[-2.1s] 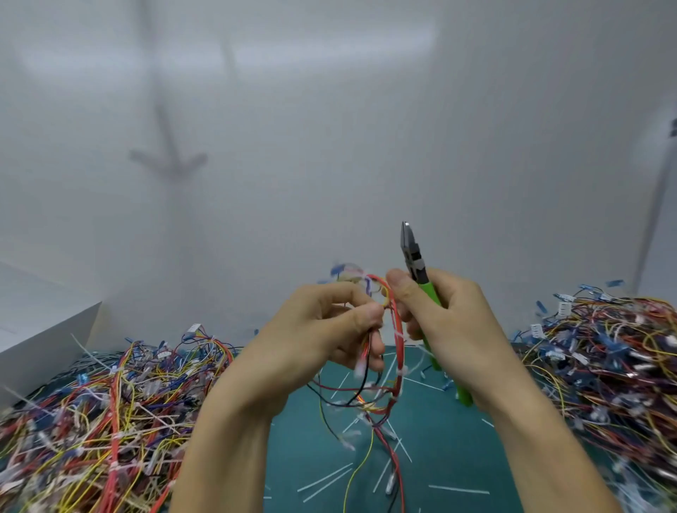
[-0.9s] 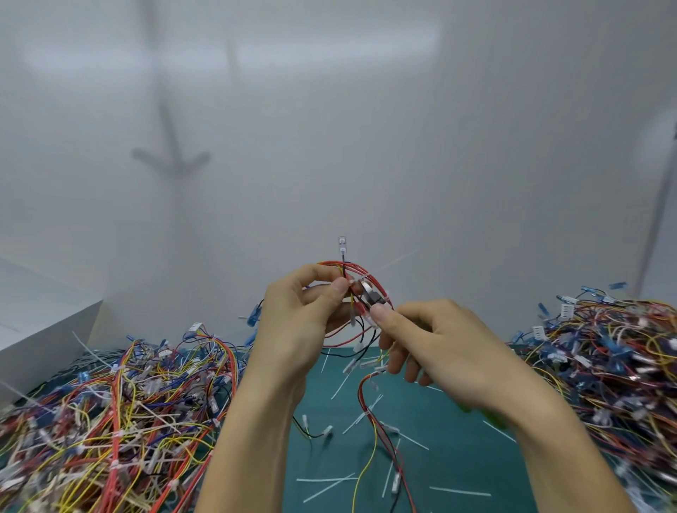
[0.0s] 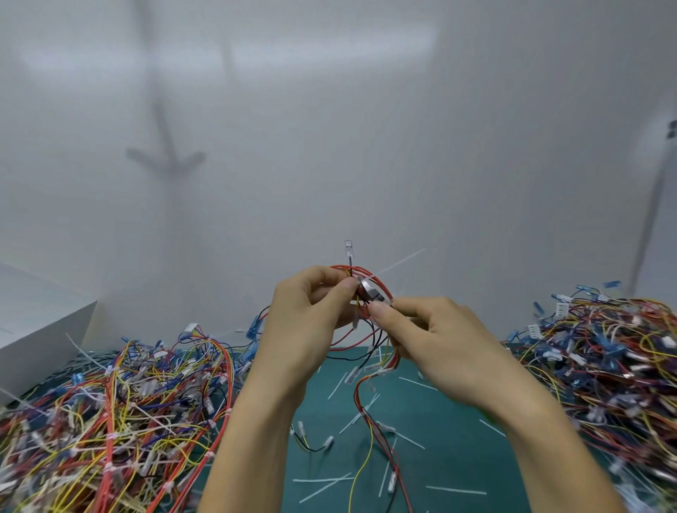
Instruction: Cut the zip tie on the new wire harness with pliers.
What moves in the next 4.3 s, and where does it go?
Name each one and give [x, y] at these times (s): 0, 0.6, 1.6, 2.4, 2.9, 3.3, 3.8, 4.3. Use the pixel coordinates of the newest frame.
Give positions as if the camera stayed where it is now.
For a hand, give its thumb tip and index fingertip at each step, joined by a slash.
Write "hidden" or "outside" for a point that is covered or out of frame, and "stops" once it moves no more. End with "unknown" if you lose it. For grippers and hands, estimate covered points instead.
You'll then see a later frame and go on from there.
green-handled cutting pliers: [381, 300] [381, 303] [378, 300] [386, 306] [398, 316] [380, 305] [406, 354] [424, 301]
left hand: [353, 281]/[360, 286] [349, 280]/[357, 288] [347, 284]/[353, 290] [347, 283]/[356, 291] [343, 284]/[354, 291] [343, 286]/[350, 292] [340, 281]/[346, 288] [335, 270]/[343, 275]
right hand: [371, 296]/[391, 339] [369, 302]/[390, 339] [370, 302]/[391, 352] [370, 305]/[390, 343] [370, 309]/[379, 339] [370, 306]/[397, 348] [366, 302]/[387, 356] [378, 307]/[382, 305]

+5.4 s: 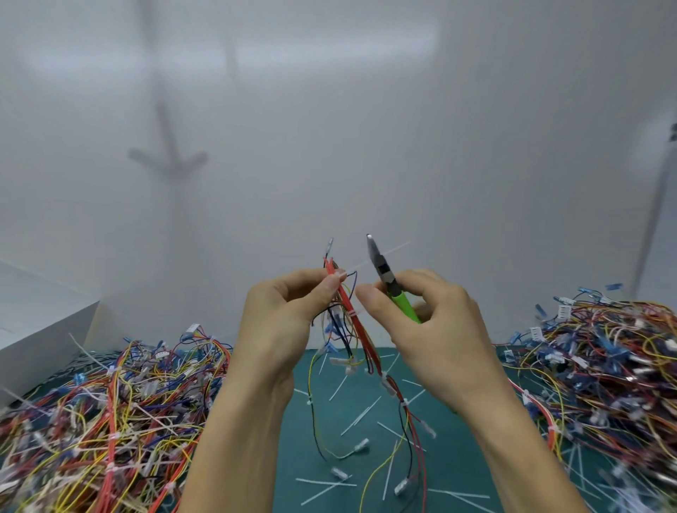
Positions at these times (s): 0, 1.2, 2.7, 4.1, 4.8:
green-handled cutting pliers: [402, 303] [393, 319] [401, 320] [384, 303] [386, 304]
left hand: [338, 276]/[345, 273] [345, 277]/[353, 277] [354, 276]/[355, 288] [350, 272]/[354, 270] [353, 275]/[354, 275]
right hand: [361, 282]/[367, 301] [358, 304]/[389, 336] [366, 305]/[413, 340] [361, 301]/[381, 346] [367, 307]/[381, 354]

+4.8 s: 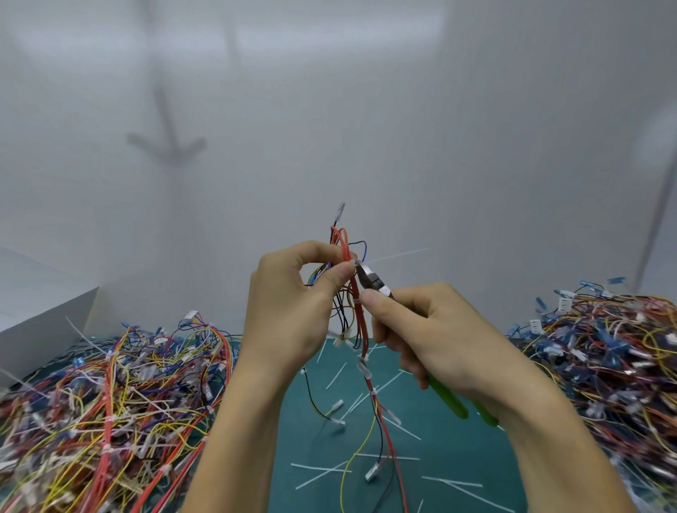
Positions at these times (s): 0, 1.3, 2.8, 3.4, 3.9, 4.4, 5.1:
green-handled cutting pliers: [383, 291] [417, 282] [365, 281] stops
red multicolored wire harness: [357, 317] [378, 309] [356, 316] stops
right hand: [362, 293]/[376, 341] [371, 275]/[375, 282] [360, 283]/[373, 329] [356, 271]/[382, 327] [351, 274]/[383, 324] stops

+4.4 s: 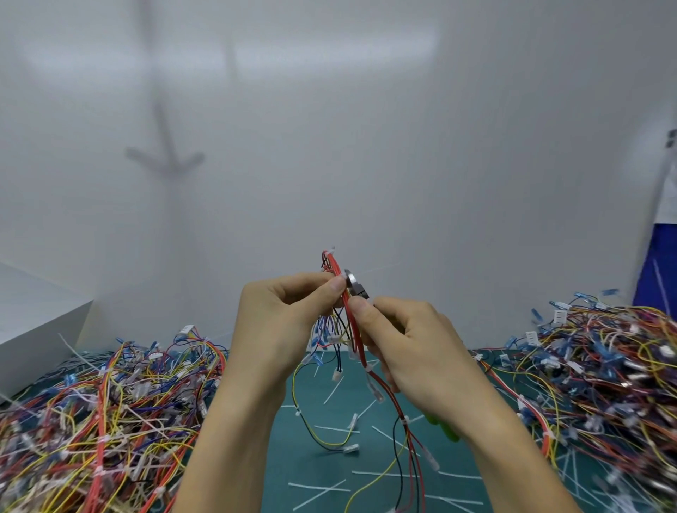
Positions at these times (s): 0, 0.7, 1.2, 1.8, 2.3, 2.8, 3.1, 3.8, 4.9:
green-handled cutting pliers: [361, 293] [362, 294] [363, 294] [369, 304] [375, 310] [390, 336] [392, 322] [418, 299] [374, 317]
red multicolored wire harness: [354, 333] [356, 334] [357, 334] [357, 337] [356, 338] [346, 336] [348, 335] [381, 342] [356, 340]
left hand: [344, 277]/[351, 278] [346, 279]/[352, 279] [346, 279]/[352, 278] [342, 283]/[348, 286] [342, 284]/[348, 289] [335, 277]/[335, 277] [329, 272]/[336, 273] [389, 323]/[387, 311] [339, 288]/[335, 273]
right hand: [350, 292]/[380, 341] [351, 293]/[381, 338] [353, 296]/[386, 345] [352, 302]/[383, 345] [352, 303]/[384, 343] [371, 278]/[365, 339] [346, 314]/[354, 338] [381, 288]/[375, 300] [358, 310]/[367, 346]

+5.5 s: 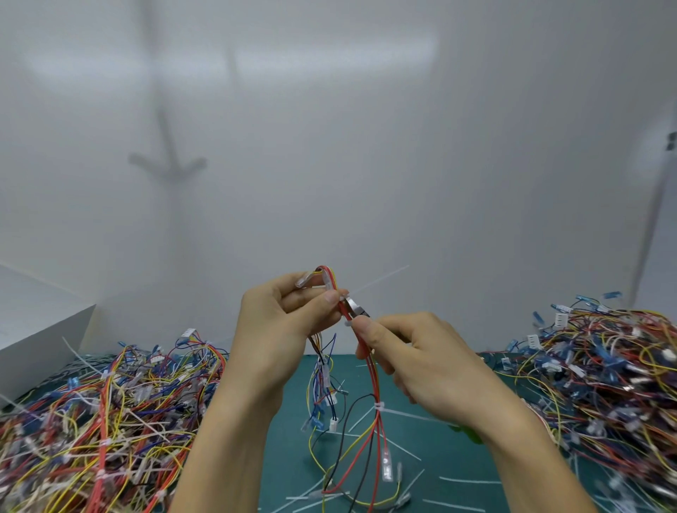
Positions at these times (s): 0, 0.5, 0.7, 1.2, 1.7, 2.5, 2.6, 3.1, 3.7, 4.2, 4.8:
green-handled cutting pliers: [360, 312] [358, 312] [358, 310] [357, 311] [355, 311] [362, 309] [362, 308] [358, 308] [377, 358] [396, 329] [421, 309]
red multicolored wire harness: [354, 344] [353, 342] [353, 341] [352, 344] [351, 343] [357, 342] [357, 342] [353, 345] [347, 345] [357, 342] [388, 354]
left hand: [337, 293]/[336, 279] [337, 297]/[336, 279] [337, 296]/[336, 275] [338, 294]/[332, 275] [334, 296]/[330, 275] [345, 296]/[338, 278] [345, 295]/[338, 278] [341, 301]/[338, 278] [339, 303]/[337, 280] [337, 291]/[336, 269] [400, 366]/[398, 363]
right hand: [355, 314]/[361, 354] [361, 311]/[372, 355] [357, 310]/[360, 355] [359, 314]/[367, 342] [355, 313]/[373, 354] [354, 310]/[374, 341] [351, 311]/[373, 342] [353, 309]/[376, 358] [352, 309]/[353, 369] [345, 333]/[355, 342] [381, 301]/[383, 302]

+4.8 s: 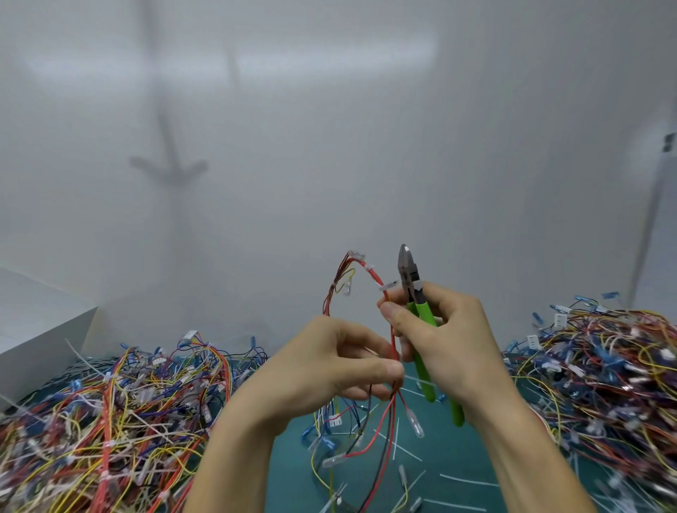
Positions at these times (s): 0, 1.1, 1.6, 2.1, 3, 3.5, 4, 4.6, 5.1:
green-handled cutting pliers: [421, 310] [388, 327] [371, 314] [374, 320] [389, 327] [387, 327] [375, 320] [362, 416] [323, 457]
red multicolored wire harness: [389, 354] [341, 330] [341, 334] [340, 335] [342, 338] [341, 338] [339, 342] [323, 349] [328, 350]
left hand: [401, 367]/[399, 364] [340, 301]/[347, 293] [342, 297]/[346, 292] [348, 305]/[351, 295] [349, 302]/[353, 292] [345, 302]/[351, 292] [349, 305]/[353, 296] [303, 315]/[322, 300] [293, 329]/[325, 300]
right hand: [382, 303]/[383, 303] [363, 320]/[382, 350] [361, 315]/[368, 355] [357, 323]/[371, 366] [361, 322]/[385, 366] [362, 323]/[381, 364] [357, 317]/[375, 363] [356, 445]/[367, 429] [329, 467]/[338, 454]

